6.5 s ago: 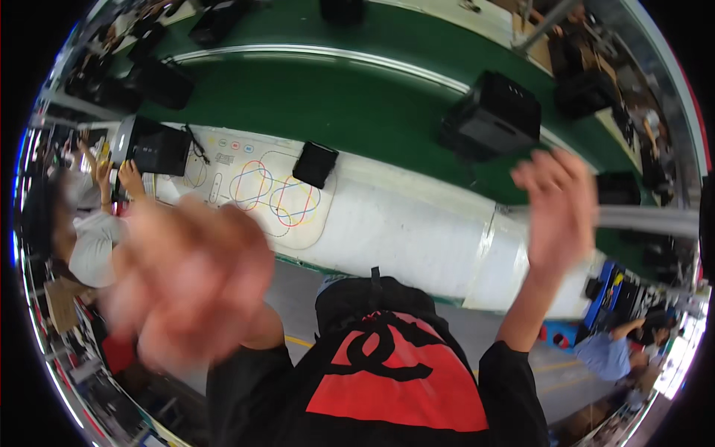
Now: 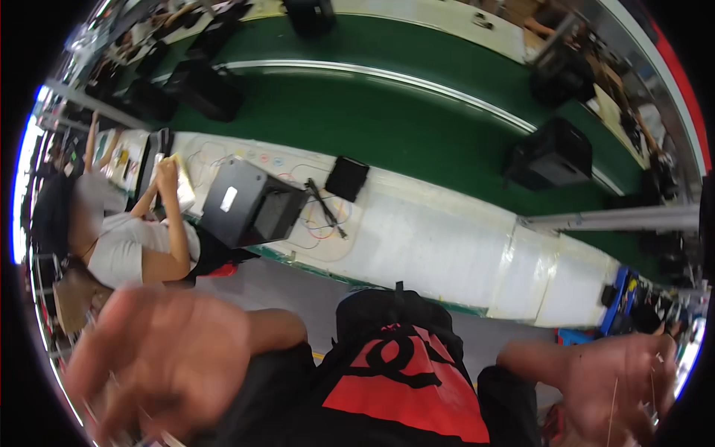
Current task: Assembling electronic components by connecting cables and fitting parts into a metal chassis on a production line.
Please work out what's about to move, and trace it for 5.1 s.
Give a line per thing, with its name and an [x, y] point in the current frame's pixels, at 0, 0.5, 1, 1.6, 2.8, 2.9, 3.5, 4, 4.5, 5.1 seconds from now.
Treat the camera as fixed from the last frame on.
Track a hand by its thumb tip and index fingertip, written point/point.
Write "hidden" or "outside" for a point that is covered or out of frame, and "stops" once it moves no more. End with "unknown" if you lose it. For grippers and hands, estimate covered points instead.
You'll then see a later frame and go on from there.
black appliance chassis: [252, 203] [254, 197] [245, 218] [390, 210] [459, 240] [457, 241] [428, 234] [429, 235] [432, 233] [438, 225]
bundled black power cord: [326, 208] [326, 208] [326, 208] [401, 288] [509, 286] [510, 284] [511, 264] [476, 228] [477, 219] [472, 216]
left hand: [181, 404]/[142, 357] [237, 218]/[246, 203] [198, 232]/[206, 213] [379, 244]/[413, 219] [415, 233]/[421, 230] [401, 230]/[408, 229] [367, 239]/[369, 236] [366, 235]/[371, 235] [367, 232]/[373, 232] [383, 212]/[376, 203]

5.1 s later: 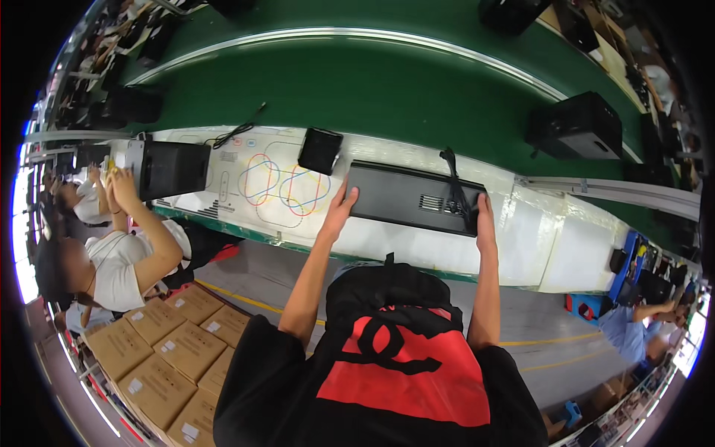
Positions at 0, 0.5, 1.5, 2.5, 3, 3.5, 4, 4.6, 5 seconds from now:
small black rubber plug: hidden hidden hidden [410, 260] [437, 267] [451, 270] [458, 275] [466, 234] [466, 233]
left hand: [354, 189]/[349, 179] [322, 152]/[309, 145] [311, 146]/[310, 142] [404, 266]/[410, 252] [435, 267]/[438, 261] [447, 269]/[450, 264] [452, 273]/[453, 273] [426, 259]/[427, 262] [426, 256]/[429, 258]
right hand: [478, 192]/[474, 190] [485, 237]/[487, 233] [486, 286]/[488, 284] [418, 273]/[437, 264] [445, 277]/[466, 275] [455, 281]/[475, 288] [458, 280]/[481, 287] [467, 235]/[476, 238] [470, 237]/[470, 237]

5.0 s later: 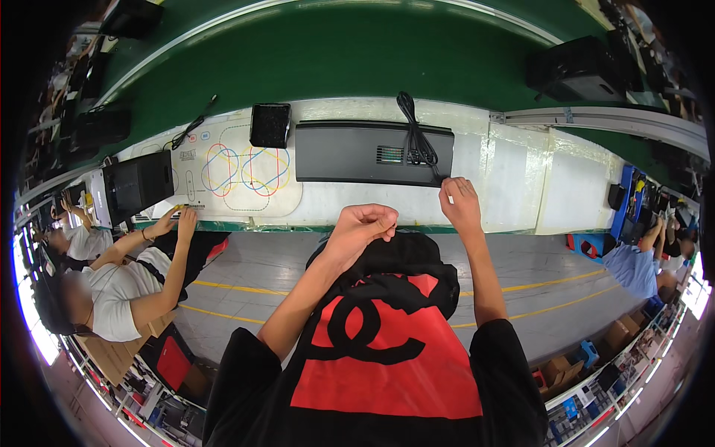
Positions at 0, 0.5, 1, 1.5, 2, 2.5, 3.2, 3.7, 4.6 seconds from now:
small black rubber plug: hidden hidden hidden hidden hidden hidden [390, 234] [400, 242] [435, 179]
left hand: [393, 216]/[398, 218] [387, 209]/[392, 212] [384, 204]/[389, 208] [381, 197]/[387, 200] [376, 196]/[382, 198] [376, 196]/[382, 198] [380, 227]/[396, 224] [392, 240]/[402, 232] [366, 222]/[371, 218]
right hand: [447, 187]/[448, 187] [447, 182]/[459, 176] [445, 182]/[456, 179] [447, 183]/[450, 176] [449, 185]/[448, 182] [450, 179]/[452, 173] [410, 252]/[423, 247] [408, 251]/[423, 253] [438, 185]/[440, 185]

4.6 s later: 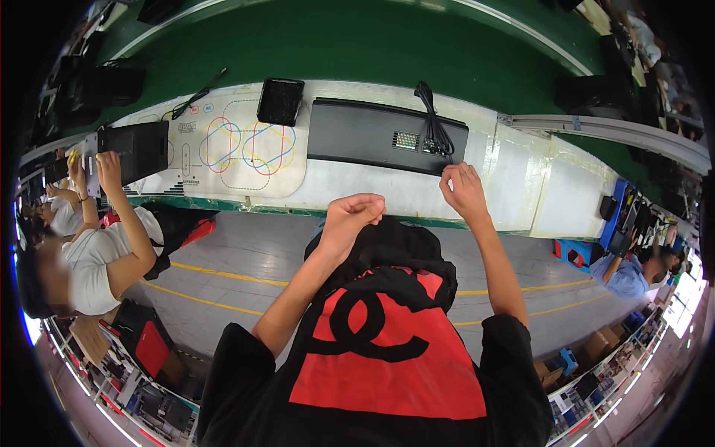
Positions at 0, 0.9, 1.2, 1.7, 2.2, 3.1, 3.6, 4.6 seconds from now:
left hand: [380, 204]/[384, 201] [377, 195]/[383, 193] [373, 193]/[378, 192] [372, 191]/[378, 190] [374, 189]/[380, 187] [372, 185]/[378, 183] [373, 186]/[378, 184] [366, 188]/[371, 185]

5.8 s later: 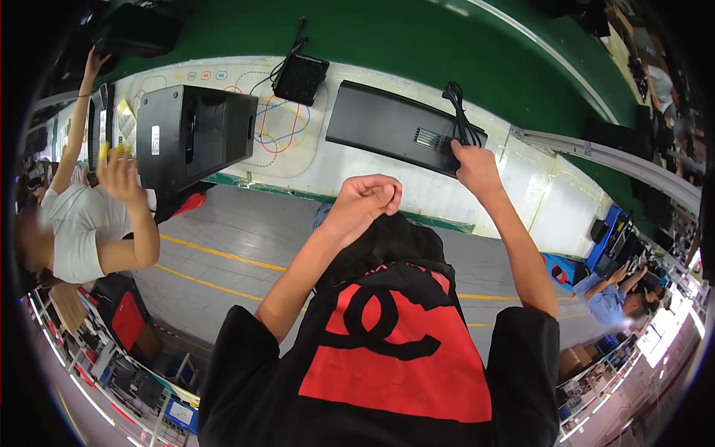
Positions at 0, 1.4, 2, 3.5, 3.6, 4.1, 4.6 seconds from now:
black appliance chassis: [406, 127] [406, 127] [406, 127] [401, 137] [402, 138] [404, 137] [406, 150]
left hand: [391, 188]/[400, 192] [381, 200]/[380, 204] [353, 186]/[353, 189] [315, 120]/[330, 130] [315, 119]/[331, 128] [315, 121]/[323, 132] [316, 112]/[325, 117]
right hand: [470, 164]/[462, 151] [417, 181]/[424, 181] [413, 164]/[410, 157] [453, 185]/[459, 189] [460, 190]/[465, 193] [486, 188]/[469, 179] [489, 161]/[486, 151]

